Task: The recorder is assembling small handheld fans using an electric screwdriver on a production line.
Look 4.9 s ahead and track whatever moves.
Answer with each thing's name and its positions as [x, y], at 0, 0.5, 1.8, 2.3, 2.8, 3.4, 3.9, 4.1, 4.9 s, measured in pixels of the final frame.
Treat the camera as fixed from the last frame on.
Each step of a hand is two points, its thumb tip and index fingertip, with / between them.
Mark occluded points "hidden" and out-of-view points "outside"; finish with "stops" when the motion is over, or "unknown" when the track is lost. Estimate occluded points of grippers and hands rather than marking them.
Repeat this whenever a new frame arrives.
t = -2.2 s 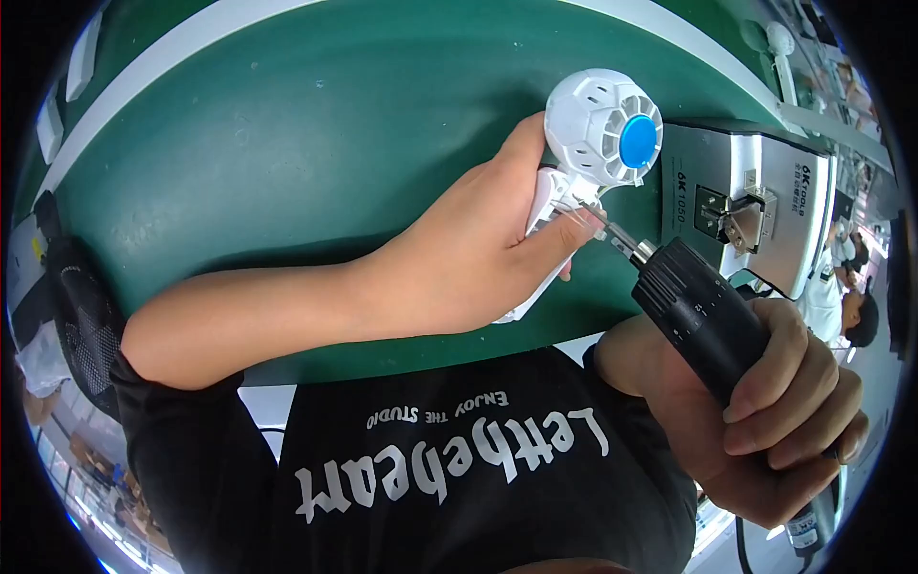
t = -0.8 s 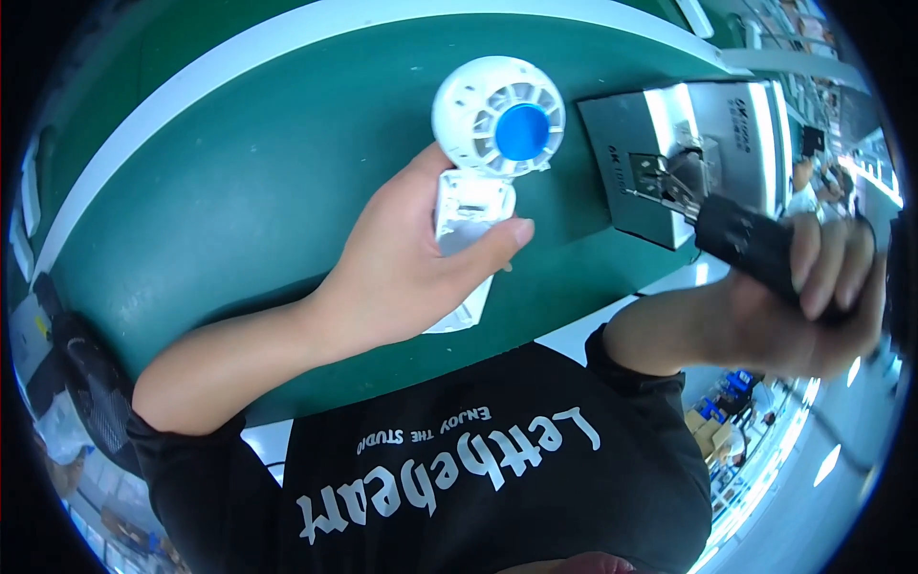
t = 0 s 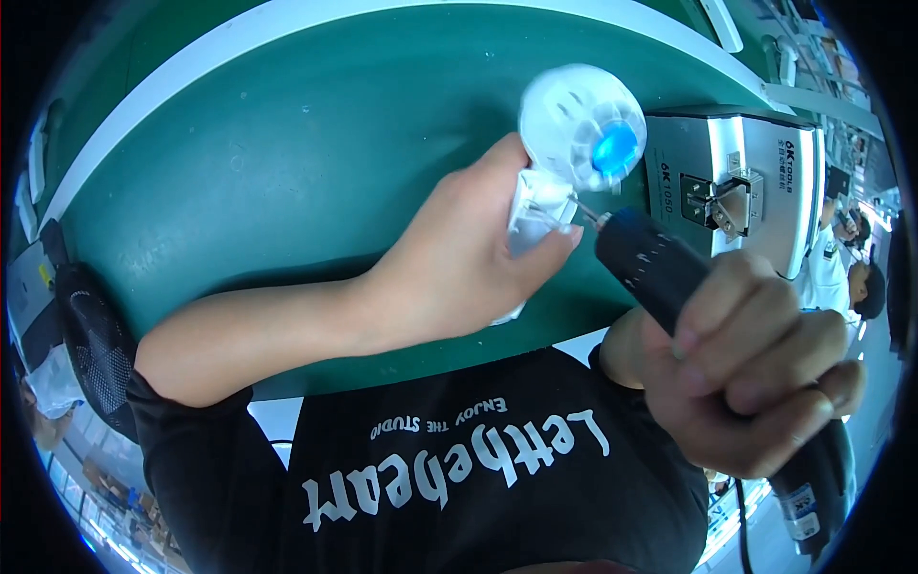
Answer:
black electric screwdriver: [703, 323] [783, 444] [821, 379] [787, 322] [778, 314] [810, 315] [780, 344] [753, 320] [764, 258]
white handheld fan: [552, 187] outside hidden hidden hidden hidden hidden hidden hidden
white handheld fan: hidden outside outside [717, 186] [627, 165] [621, 167] [575, 181] [568, 174] [573, 181]
left hand: [568, 240]/[569, 170] [440, 36]/outside outside [479, 85]/[557, 60] [418, 169]/[575, 113] [555, 169]/[555, 139] [573, 209]/[569, 189] [572, 201]/[564, 189] unknown
right hand: [811, 436]/[787, 413] [785, 519]/[806, 495] [839, 379]/[848, 362] [834, 405]/[839, 385] [818, 416]/[813, 397] [873, 396]/[867, 369] [853, 422]/[849, 407] [845, 430]/[836, 415] [870, 305]/[853, 301]

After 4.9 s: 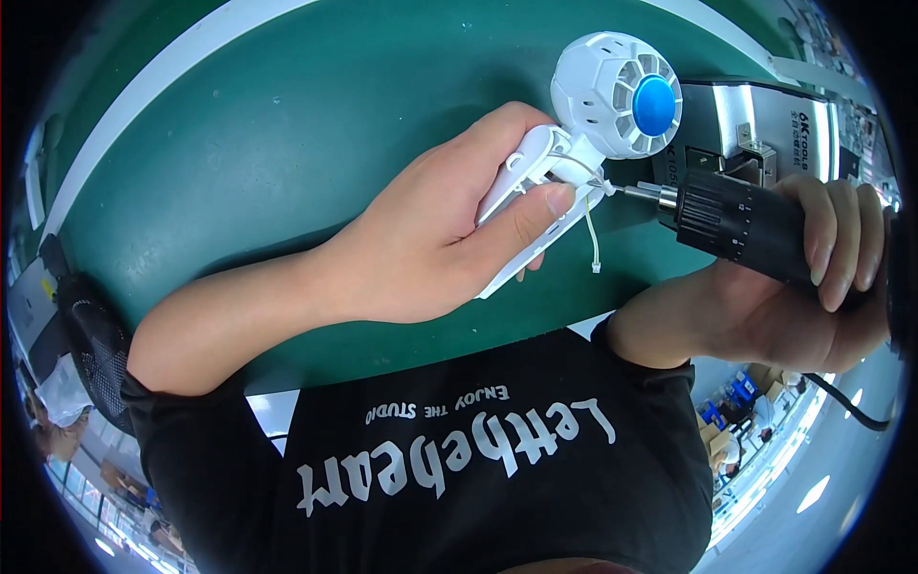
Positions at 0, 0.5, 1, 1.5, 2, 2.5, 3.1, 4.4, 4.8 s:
black electric screwdriver: [782, 237] [781, 249] [786, 202] [786, 232] [715, 311] [716, 318] [844, 254] [718, 379] [771, 401]
white handheld fan: [560, 148] [563, 154] [557, 157] [538, 143] [540, 133] [552, 139] hidden [559, 145] [635, 14]

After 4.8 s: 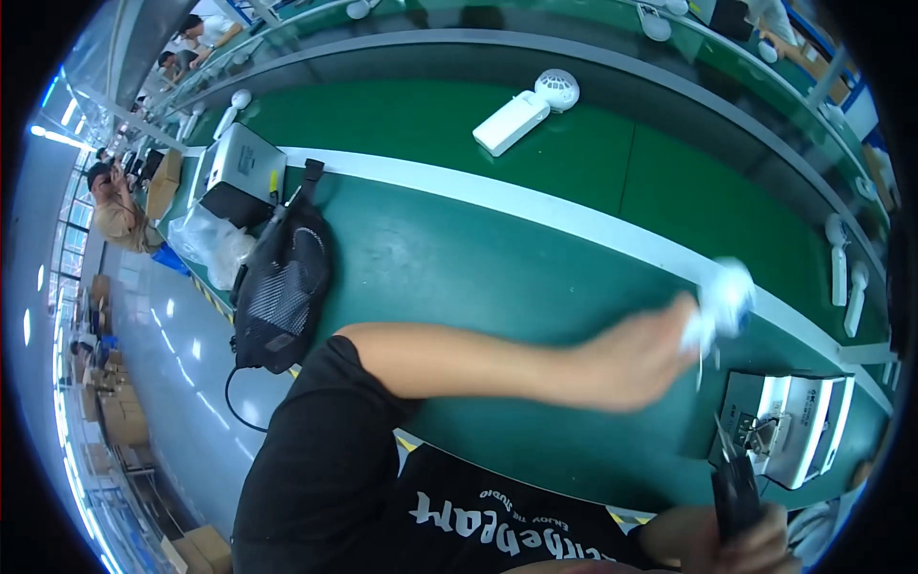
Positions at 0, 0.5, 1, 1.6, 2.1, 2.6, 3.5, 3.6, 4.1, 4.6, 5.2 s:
black electric screwdriver: [739, 509] [815, 492] [814, 445] [800, 433] [776, 486] [725, 459] [797, 445] [800, 436] [743, 464] [729, 463] [717, 501]
white handheld fan: [709, 319] [303, 107] stops
white handheld fan: [838, 258] [838, 258] [838, 258] [766, 180] [691, 358] [666, 366] [673, 370] [671, 366] [668, 365] [667, 365] [678, 377]
left hand: [676, 330]/[668, 301] [618, 205]/[624, 155] [714, 271]/[710, 224] [774, 202]/[746, 173] [682, 363]/[675, 359] [665, 395]/[667, 382] [667, 398]/[662, 387] [663, 398]/[660, 387] [670, 393]/[667, 383] [653, 405]/[651, 385] [662, 399]/[663, 376]

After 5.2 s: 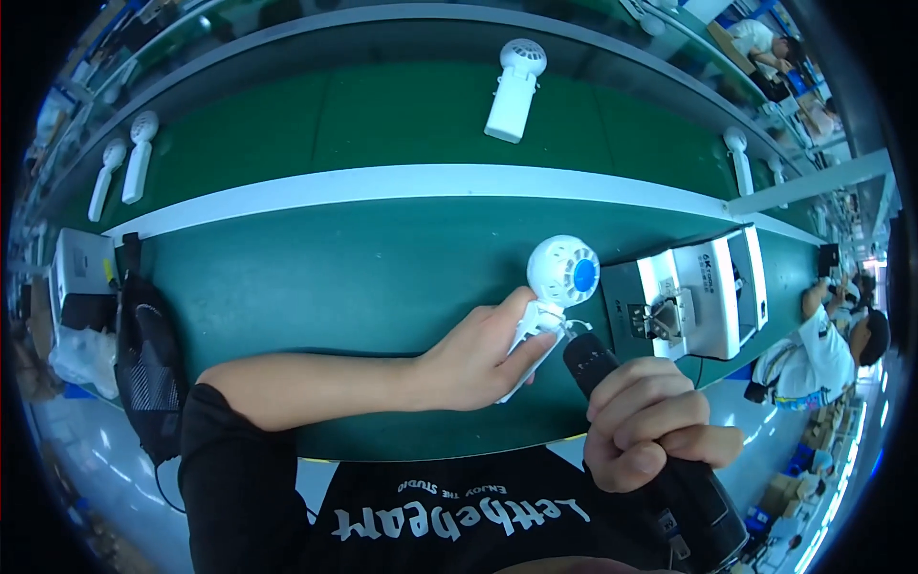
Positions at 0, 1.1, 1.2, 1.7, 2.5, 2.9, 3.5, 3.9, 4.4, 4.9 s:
black electric screwdriver: [645, 438] [764, 344] [753, 334] [781, 315] [774, 353] [756, 329] [733, 318] [717, 319] [734, 320] [757, 312]
white handheld fan: [545, 313] [116, 184] stops
left hand: [552, 338]/[548, 313] [501, 249]/[478, 248] [499, 251]/[477, 249] [518, 249]/[500, 243] [507, 250]/[489, 247] [506, 249]/[488, 246] [581, 326]/[584, 310] [576, 327]/[581, 325] [539, 321]/[553, 296] [539, 321]/[549, 306]
right hand: [662, 474]/[694, 440] [801, 301]/[798, 291] [800, 302]/[794, 295] [842, 320]/[831, 319] [825, 323]/[818, 329] [813, 296]/[800, 295] [806, 297]/[796, 289] [798, 295]/[786, 281] [812, 302]/[801, 291] [807, 295]/[800, 290]

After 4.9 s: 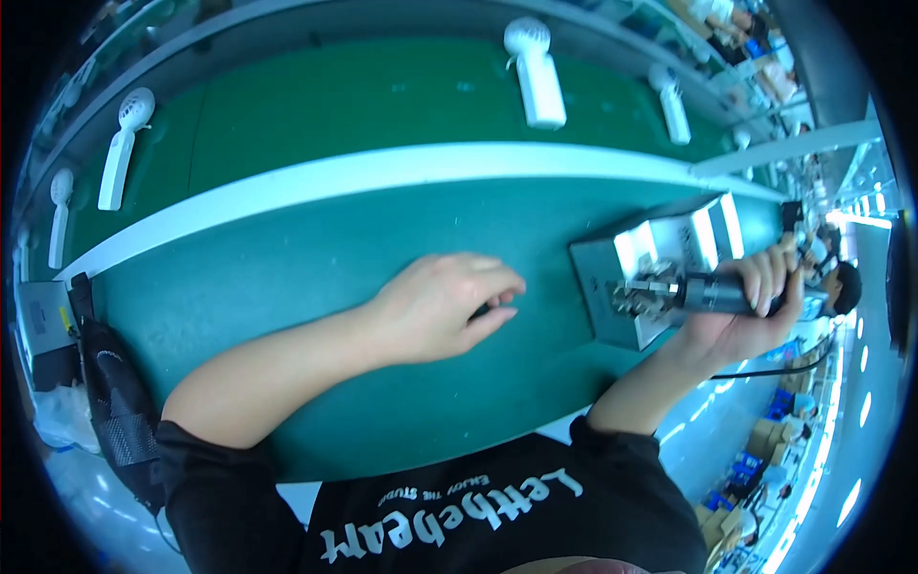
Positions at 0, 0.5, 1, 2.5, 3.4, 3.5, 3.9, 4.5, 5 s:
black electric screwdriver: [746, 294] [742, 294] [744, 299] [736, 298] [720, 394] [679, 412] [614, 420] [607, 399] [782, 391]
white handheld fan: [670, 103] [670, 103] [670, 103] [588, 61] [459, 282] [480, 291] [501, 292] [524, 294] [492, 312]
left hand: [506, 310]/[516, 292] [517, 308]/[524, 288] [485, 313]/[476, 237] [609, 79]/[542, 54] [490, 294]/[489, 275] [500, 306]/[496, 288] [502, 326]/[500, 304] [511, 329]/[510, 299] [506, 340]/[500, 319]
right hand: [800, 281]/[793, 276] [794, 287]/[787, 289] [786, 284]/[784, 275] [788, 277]/[782, 273] [808, 435]/[803, 417] [787, 467]/[783, 444] [720, 506]/[715, 485] [717, 481]/[701, 465] [828, 440]/[815, 416]

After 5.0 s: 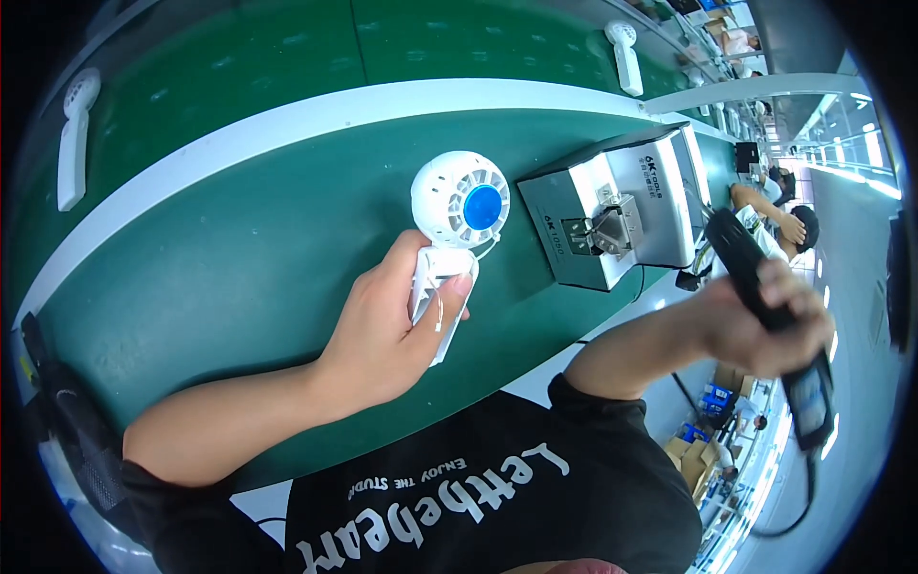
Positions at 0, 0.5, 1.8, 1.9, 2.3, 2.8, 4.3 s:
black electric screwdriver: [772, 309] [751, 256] [552, 357] [557, 362] [722, 339] [709, 236] [635, 358]
white handheld fan: [449, 255] [480, 243] [455, 248] [450, 254] [440, 234] [440, 237] [454, 244]
left hand: [470, 281]/[459, 261] [492, 274]/[474, 260] [445, 289]/[446, 255] [447, 289]/[446, 257] [469, 247]/[457, 240] [464, 264]/[453, 242] [458, 277]/[444, 253]
right hand: [829, 354]/[810, 332] [819, 242]/[803, 252] [643, 462]/[643, 415] [621, 477]/[635, 422] [805, 411]/[792, 388] [797, 217]/[779, 231] [695, 382]/[680, 341]

